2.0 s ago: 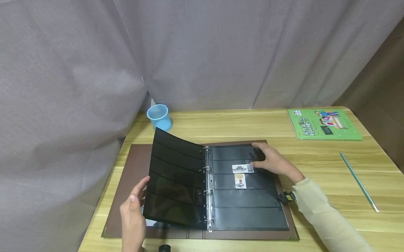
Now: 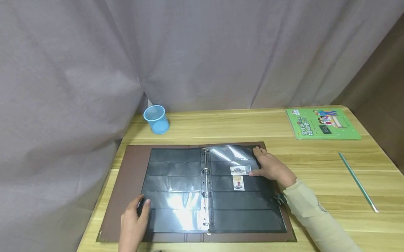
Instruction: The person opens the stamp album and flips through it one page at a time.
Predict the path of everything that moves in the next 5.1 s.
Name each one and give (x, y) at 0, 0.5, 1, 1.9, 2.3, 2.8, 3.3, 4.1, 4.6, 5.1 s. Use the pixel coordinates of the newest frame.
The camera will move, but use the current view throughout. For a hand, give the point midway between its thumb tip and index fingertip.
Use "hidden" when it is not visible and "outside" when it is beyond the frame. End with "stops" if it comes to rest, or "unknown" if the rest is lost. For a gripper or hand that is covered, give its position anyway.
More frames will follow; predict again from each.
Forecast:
black album page with white and yellow stamps: (243, 188) (243, 189) (243, 188) (243, 189) (244, 188) (244, 186) (244, 183) (233, 179) (228, 179) (217, 177)
left hand: (153, 196) (164, 192) (179, 197) (179, 198) (179, 199) (180, 198) (179, 197) (197, 176) (206, 173) (214, 168)
right hand: (258, 160) (258, 162) (259, 161) (260, 159) (267, 159) (276, 167) (273, 161) (250, 153) (241, 151) (226, 148)

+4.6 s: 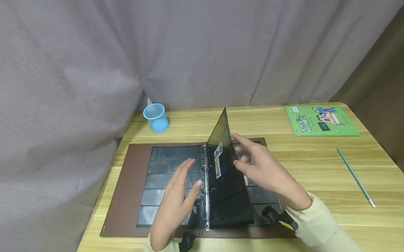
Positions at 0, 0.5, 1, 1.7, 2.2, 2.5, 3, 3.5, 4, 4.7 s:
black album page with white and yellow stamps: (227, 174) (216, 172) (206, 170) (197, 171) (188, 172) (185, 172) (180, 175) (176, 177) (173, 179) (172, 184)
left hand: (205, 169) (213, 164) (209, 157) (196, 160) (181, 167) (174, 166) (167, 171) (157, 175) (153, 180) (150, 188)
right hand: (239, 147) (224, 144) (205, 139) (209, 141) (237, 145) (245, 146) (253, 148) (256, 152) (257, 155) (258, 155)

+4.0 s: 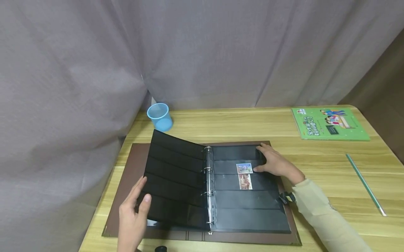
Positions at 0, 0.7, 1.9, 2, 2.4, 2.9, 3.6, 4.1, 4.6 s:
left hand: (156, 183) (153, 190) (156, 200) (159, 200) (180, 195) (196, 198) (198, 202) stops
right hand: (262, 157) (263, 158) (264, 158) (264, 158) (263, 159) (264, 158) (266, 157) (277, 162) (279, 164)

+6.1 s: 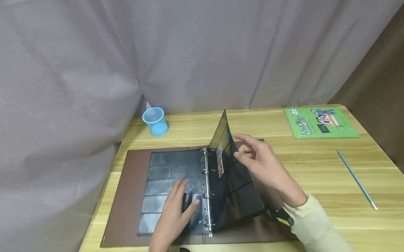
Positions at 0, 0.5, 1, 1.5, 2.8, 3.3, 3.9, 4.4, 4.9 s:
black album page with blue and brown stamps: (231, 177) (221, 176) (210, 176) (196, 177) (184, 181) (178, 184) (171, 189) stops
left hand: (200, 188) (214, 179) (212, 178) (202, 173) (167, 186) (152, 190) (143, 194) (145, 197) (151, 198)
right hand: (238, 145) (227, 149) (208, 150) (193, 146) (245, 144) (252, 154) (252, 157) stops

